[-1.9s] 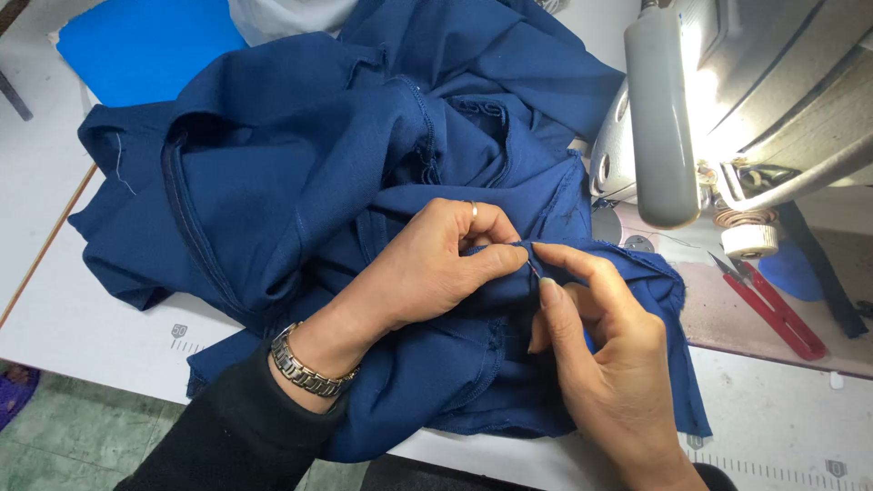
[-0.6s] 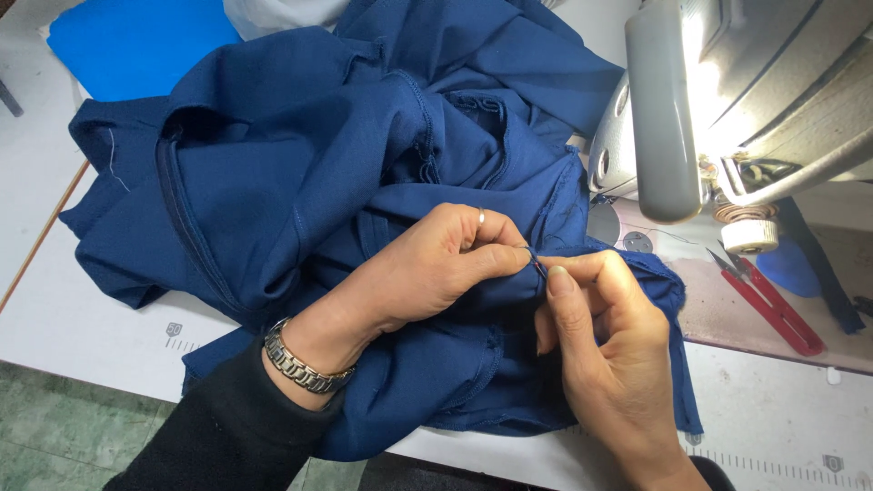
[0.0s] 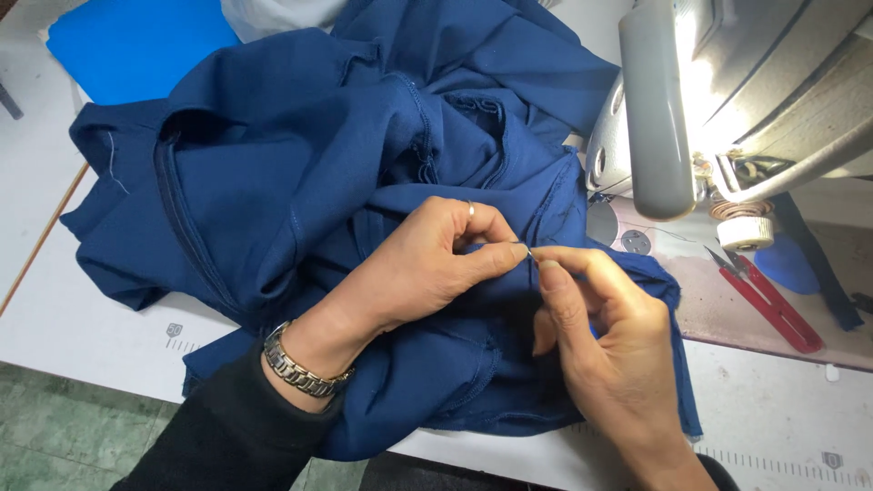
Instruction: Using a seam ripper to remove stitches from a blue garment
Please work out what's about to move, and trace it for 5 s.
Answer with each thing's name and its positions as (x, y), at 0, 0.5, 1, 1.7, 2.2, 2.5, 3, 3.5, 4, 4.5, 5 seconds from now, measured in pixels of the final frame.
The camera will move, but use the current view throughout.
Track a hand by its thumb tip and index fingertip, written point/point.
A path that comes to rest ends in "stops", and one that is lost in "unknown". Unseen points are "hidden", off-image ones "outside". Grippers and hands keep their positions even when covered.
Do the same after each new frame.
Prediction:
blue-handled seam ripper: (566, 301) (582, 298) (583, 297) (588, 296) (613, 300) (610, 299) (617, 297) (592, 320) (588, 319) (594, 313) (592, 313)
left hand: (526, 250)/(513, 270) (521, 257)/(519, 270) (523, 273)/(520, 281) (517, 271)/(521, 281) (517, 267)/(532, 274) (555, 295)/(542, 269) (528, 244)/(516, 269) (521, 250)/(512, 286) stops
right hand: (548, 272)/(529, 267) (536, 284)/(544, 277) (551, 284)/(551, 283) (559, 284)/(555, 285) (574, 273)/(573, 280) (571, 278)/(564, 247) (583, 279)/(584, 256) (570, 300)/(569, 251) (565, 300)/(563, 255) (573, 292)/(565, 254) (571, 292)/(557, 254)

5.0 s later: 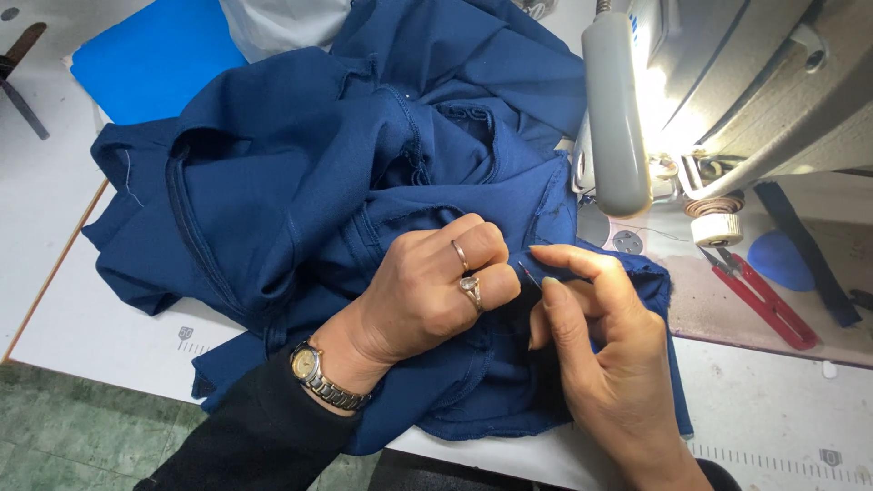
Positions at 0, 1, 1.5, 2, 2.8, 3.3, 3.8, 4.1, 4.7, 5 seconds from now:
blue-handled seam ripper: (572, 310) (585, 320) (574, 291) (571, 271) (584, 285) (536, 301) (565, 276) (548, 277) (616, 318) (629, 301)
left hand: (502, 254)/(493, 291) (516, 269)/(500, 287) (521, 268)/(511, 284) (529, 311)/(498, 331) (514, 286)/(490, 309) (508, 294)/(479, 316) (516, 292)/(487, 319) (508, 304)/(476, 323) (497, 264)/(473, 294) (505, 270)/(491, 295)
right hand: (551, 290)/(538, 254) (567, 297)/(546, 254) (534, 279)/(541, 280) (533, 266)/(542, 275) (523, 280)/(528, 281) (522, 287)/(528, 290) (517, 277)/(538, 297) (502, 275)/(544, 304) (524, 299)/(606, 339) (594, 274)/(588, 324)

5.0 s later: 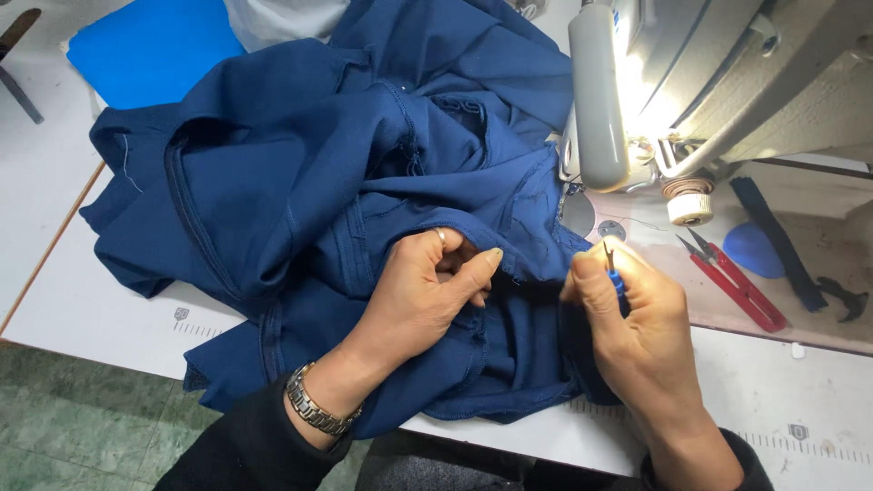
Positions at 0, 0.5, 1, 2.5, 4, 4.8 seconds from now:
blue-handled seam ripper: (615, 282) (583, 273) (552, 292) (632, 288) (575, 301) (592, 260)
left hand: (499, 255)/(486, 280) (508, 266)/(497, 289) (507, 266)/(482, 300) (530, 245)/(524, 253) (521, 227)/(511, 257) (519, 228)/(507, 258)
right hand: (583, 258)/(576, 305) (515, 262)/(515, 252) (534, 265)/(524, 262) (582, 275)/(561, 254) (549, 283)/(548, 250) (550, 251)/(561, 255)

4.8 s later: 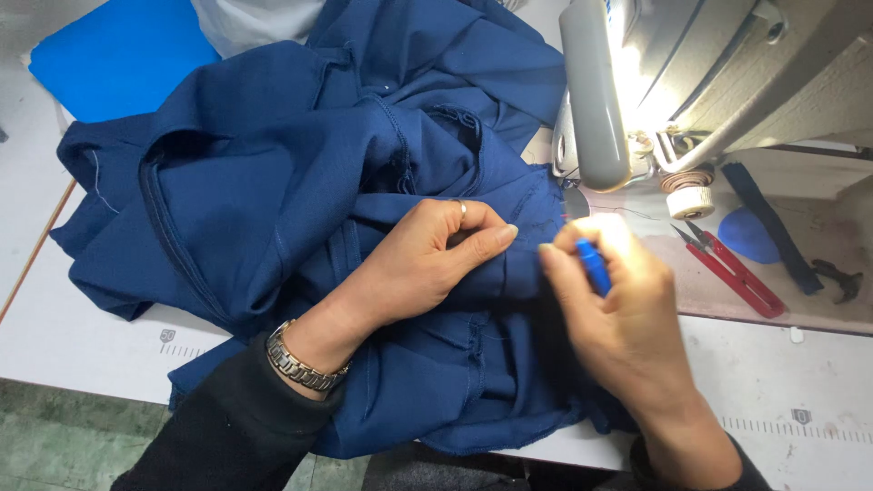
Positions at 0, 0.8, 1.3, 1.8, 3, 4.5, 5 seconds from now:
blue-handled seam ripper: (591, 261) (568, 269) (580, 273) (605, 276) (655, 294) (607, 263) (573, 290)
left hand: (514, 232)/(503, 263) (514, 235)/(515, 262) (515, 233)/(509, 263) (513, 236)/(500, 265) (522, 239)/(514, 256) (509, 240)/(534, 233) (510, 243)/(538, 214)
right hand: (547, 253)/(559, 257) (511, 267)/(525, 229) (535, 254)/(543, 272) (544, 276)/(554, 290) (595, 280)/(598, 269) (585, 243)/(563, 224) (551, 274)/(538, 246)

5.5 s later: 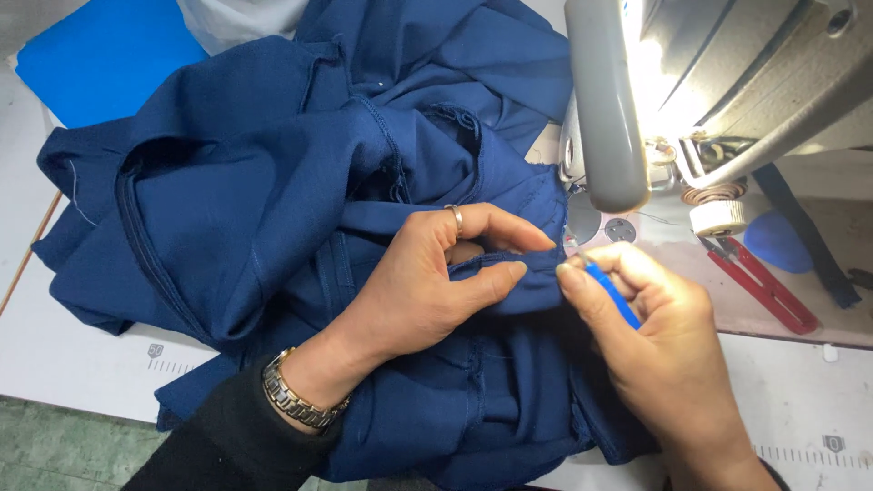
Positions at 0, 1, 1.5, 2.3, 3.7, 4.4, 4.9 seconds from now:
blue-handled seam ripper: (604, 284) (583, 304) (573, 308) stops
left hand: (520, 268)/(548, 250) (514, 242)/(522, 261) (514, 242)/(522, 261) (517, 242)/(522, 262) (517, 249)/(527, 260) stops
right hand: (566, 279)/(560, 280) (558, 286)/(543, 249) (547, 291)/(541, 250) (547, 292)/(540, 250) (537, 291)/(537, 253) (542, 294)/(538, 254) (543, 296)/(542, 253)

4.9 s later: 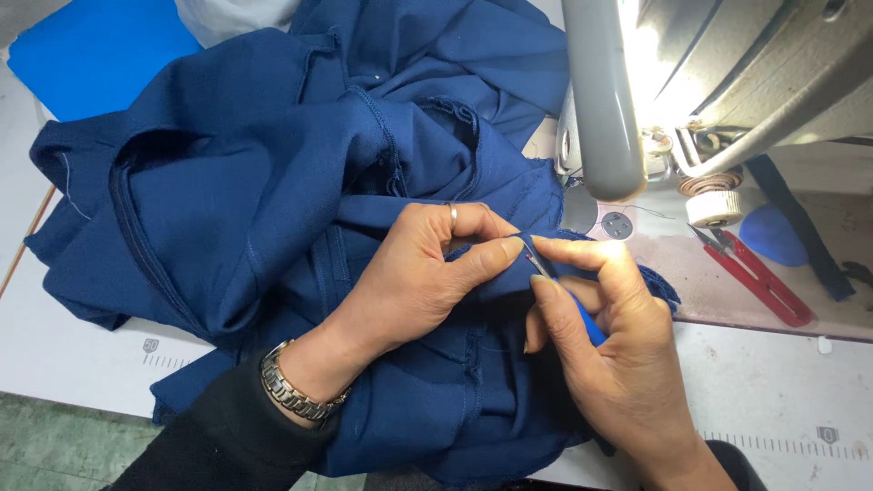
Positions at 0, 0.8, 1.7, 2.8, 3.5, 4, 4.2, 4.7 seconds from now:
blue-handled seam ripper: (572, 303) (572, 294) (610, 269) (682, 293) (600, 333) (694, 289) (669, 293) (647, 294)
left hand: (521, 244)/(529, 254) (528, 252)/(538, 263) (520, 281)/(526, 280) (528, 273)/(515, 265) (518, 275)/(515, 291) (523, 277)/(515, 299) (524, 282)/(518, 304) (522, 293)/(519, 303)
right hand: (539, 291)/(539, 247) (551, 277)/(540, 249) (543, 257)/(557, 276) (627, 286)/(629, 255) (566, 317)/(553, 271) (671, 262)/(644, 241) (605, 288)/(588, 253) (580, 295)/(596, 310)

